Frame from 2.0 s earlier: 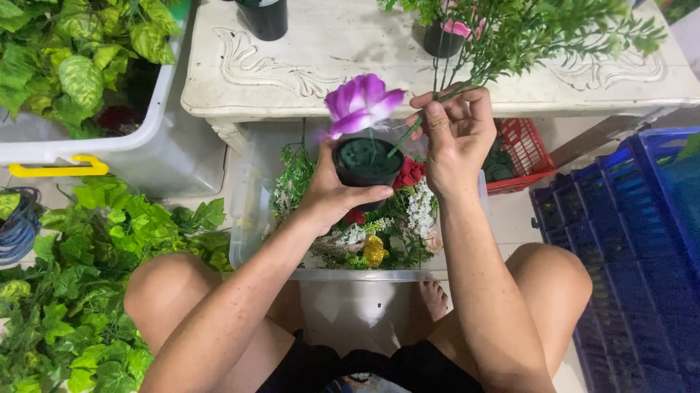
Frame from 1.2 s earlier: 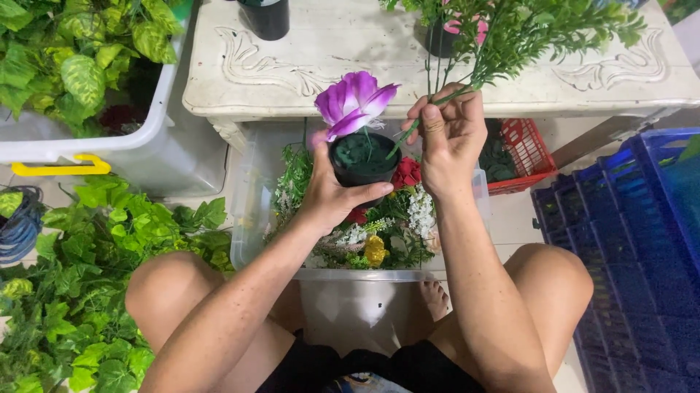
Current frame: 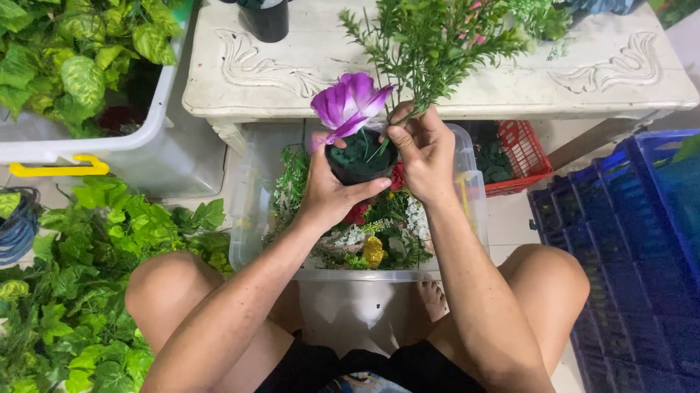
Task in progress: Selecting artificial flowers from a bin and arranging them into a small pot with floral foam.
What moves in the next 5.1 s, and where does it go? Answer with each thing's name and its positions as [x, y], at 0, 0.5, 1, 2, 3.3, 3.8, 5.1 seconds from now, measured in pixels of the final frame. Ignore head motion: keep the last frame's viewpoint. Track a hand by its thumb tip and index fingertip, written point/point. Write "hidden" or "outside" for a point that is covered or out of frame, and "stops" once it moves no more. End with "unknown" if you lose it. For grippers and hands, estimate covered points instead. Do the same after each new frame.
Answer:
black pot with purple flower: [361, 157] [362, 158] [358, 156] [356, 153] [366, 138] [366, 151] [364, 159]
small-leaved green sprig with pale buds: [431, 49] [417, 51] [411, 53] [404, 50] [341, 18] [307, 35] [322, 49]
left hand: [384, 185]/[346, 143] [385, 184]/[345, 143] [396, 183]/[350, 147] [397, 187]/[345, 137] [360, 155]/[336, 106] [346, 141]/[353, 114] [378, 177]/[347, 120]
right hand: [392, 123]/[395, 121] [384, 129]/[387, 127] [378, 137]/[382, 132] [379, 137]/[378, 123] [412, 119]/[392, 90] [408, 117]/[373, 106] [375, 135]/[379, 140]

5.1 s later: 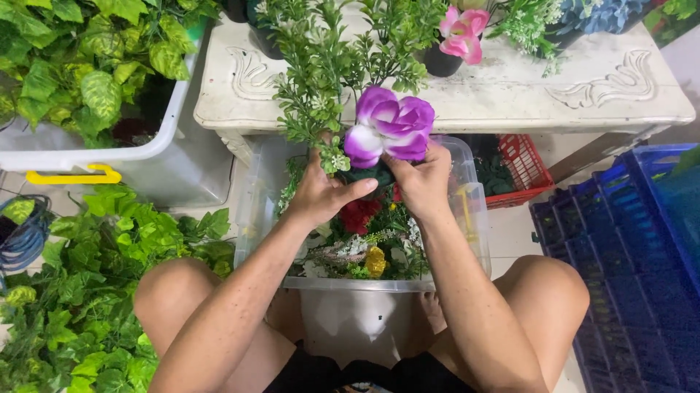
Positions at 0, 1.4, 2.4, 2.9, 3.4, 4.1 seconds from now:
black pot with purple flower: [366, 170] [364, 165] [355, 150] [355, 152] [349, 152] [343, 154]
small-leaved green sprig with pale buds: [328, 68] [317, 71] [306, 66] [308, 71] [295, 82] [296, 96]
left hand: [380, 188]/[351, 134] [384, 181]/[357, 134] [367, 172]/[346, 132] [361, 173]/[352, 141] [363, 157]/[328, 123] [344, 159]/[318, 122]
right hand: [377, 147]/[381, 152] [371, 143]/[375, 129] [388, 140]/[386, 109] [386, 141]/[385, 109] [389, 136]/[371, 127] [346, 259]/[327, 236]

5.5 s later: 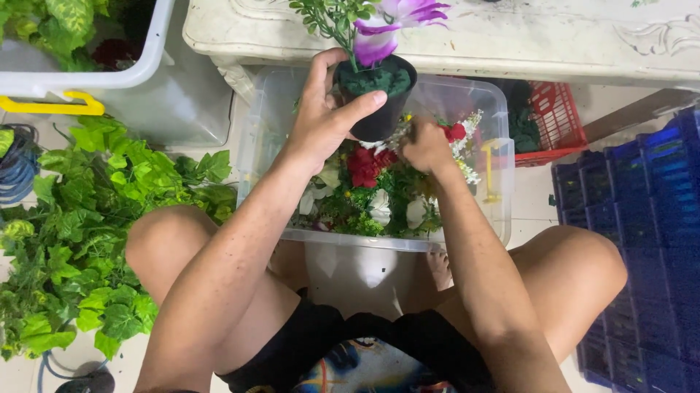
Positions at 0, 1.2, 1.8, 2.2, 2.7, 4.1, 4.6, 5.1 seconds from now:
small-leaved green sprig with pale buds: [330, 17] [339, 14] [333, 11] [336, 10] [339, 8] [332, 10] [327, 4] [320, 1]
small purple and white flower: hidden [391, 157] [387, 155] [386, 154] [411, 121] [358, 149] [358, 149] [370, 154]
dusty pink feathery sprig: hidden [336, 191] [353, 176] [334, 206] stops
right hand: [409, 144]/[412, 128] [346, 203]/[343, 167] [391, 179]/[384, 149] [384, 188]/[388, 160] [417, 130]/[412, 130] [404, 148]/[400, 151] [369, 205]/[350, 188] [404, 152]/[405, 142]

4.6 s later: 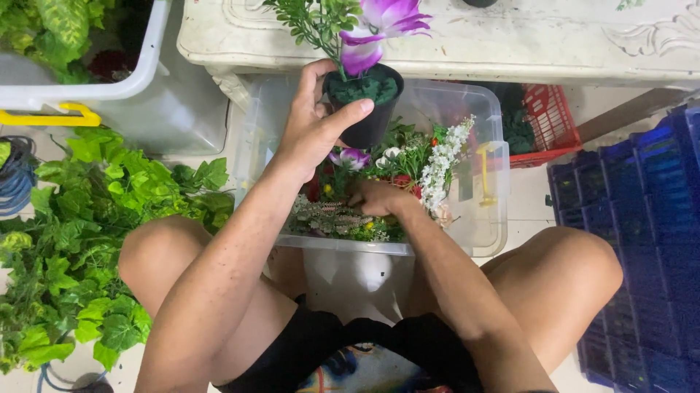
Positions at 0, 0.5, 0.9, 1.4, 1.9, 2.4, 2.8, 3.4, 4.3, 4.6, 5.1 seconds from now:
black pot with purple flower: [363, 102] [360, 99] [355, 96] [329, 97] [323, 95] [336, 95] [347, 100] [352, 91] [366, 100] stops
small-leaved green sprig with pale buds: [315, 20] [308, 17] [299, 15] [271, 8] [265, 11] [279, 5] outside outside [297, 4] [294, 1] [300, 12]
bright green spiky sprig with white blossoms: hidden hidden hidden hidden [341, 150] [360, 141] [394, 130] [418, 103] outside outside outside
small purple and white flower: [350, 158] [363, 162] [370, 164] hidden hidden hidden hidden [373, 160] stops
left hand: [364, 111]/[342, 64] [358, 107]/[336, 63] [355, 102]/[329, 55] [339, 95]/[304, 60] [329, 91]/[295, 60] [345, 93]/[310, 60] [357, 98]/[325, 64] [366, 106]/[330, 55] [386, 129]/[351, 81] [380, 138]/[350, 82] [376, 132]/[365, 95]
right hand: [365, 212]/[345, 195] [397, 160]/[397, 149] [397, 156]/[391, 155] [322, 156]/[318, 128] [340, 145]/[336, 135] [388, 116]/[380, 110] [434, 124]/[417, 123] [436, 151]/[455, 146] [437, 91]/[468, 105] [431, 91]/[455, 81] [440, 91]/[455, 108]

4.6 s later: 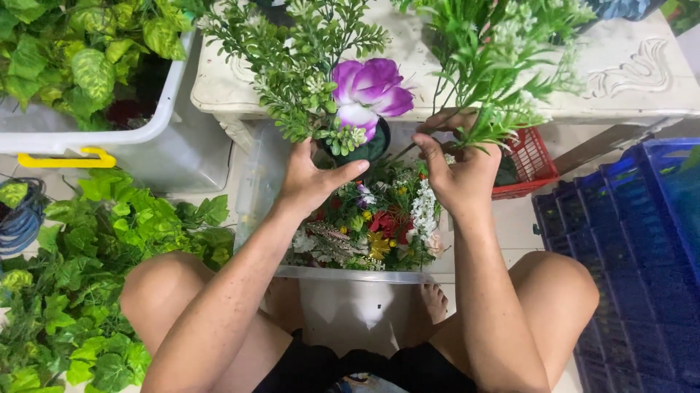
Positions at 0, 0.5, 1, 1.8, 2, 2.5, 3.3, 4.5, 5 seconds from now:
black pot with purple flower: [357, 139] [356, 143] [340, 126] [338, 134] [339, 135] [332, 133] [332, 141] stops
small-leaved green sprig with pale buds: [293, 63] [298, 72] [262, 72] [276, 73] [279, 75] [272, 79] [280, 88] [285, 92] [285, 93]
bright green spiky sprig with white blossoms: [501, 60] [505, 61] [489, 64] [385, 190] [385, 190] [385, 190] [385, 190] hidden hidden
red hydrangea flower head: [324, 217] [324, 217] [324, 217] [324, 217] [324, 217] [324, 217] [328, 224] [425, 172] [411, 219]
dusty pink feathery sprig: [331, 239] [331, 239] [331, 239] [355, 206] [361, 197] [377, 174] [358, 174] stops
left hand: [371, 175]/[343, 127] [366, 170]/[356, 138] [364, 142]/[335, 111] [347, 152]/[322, 115] [348, 155]/[321, 113] [341, 152]/[312, 110] [340, 159]/[313, 118] stops
right hand: [413, 135]/[432, 126] [420, 135]/[434, 148] [430, 141]/[443, 143] [325, 235]/[312, 218] [333, 253]/[323, 240] [422, 191]/[427, 188] [359, 247]/[353, 234] [458, 143]/[456, 140] [397, 171]/[415, 172]

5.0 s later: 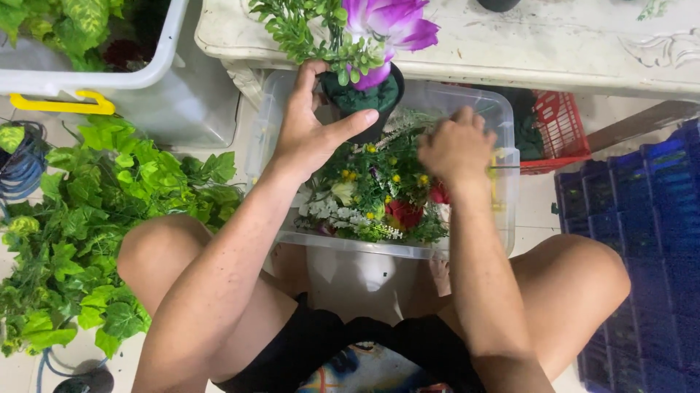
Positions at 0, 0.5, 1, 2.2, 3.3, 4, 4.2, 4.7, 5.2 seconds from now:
small-leaved green sprig with pale buds: [310, 31] [310, 33] [309, 30] [306, 20] [308, 16] [294, 15] [294, 16] [296, 17] [303, 11]
red hydrangea flower head: [440, 192] [413, 221] stops
green sprig with yellow buds: [383, 175] [360, 176] [362, 193] [380, 179] [349, 181] [354, 173] stops
lime green succulent sprig: hidden hidden hidden hidden [370, 163] [439, 111] [413, 122] hidden hidden
left hand: [373, 121]/[343, 65] [371, 124]/[344, 73] [372, 120]/[341, 65] [367, 112]/[343, 59] [364, 102]/[348, 65] [356, 97]/[342, 58] stops
right hand: [424, 136]/[443, 138] [366, 221]/[368, 167] [382, 190]/[368, 176] [421, 162]/[416, 153] [377, 178]/[378, 177] [395, 125]/[389, 119] [384, 134]/[385, 117] [402, 153]/[392, 154] [397, 208]/[402, 180]

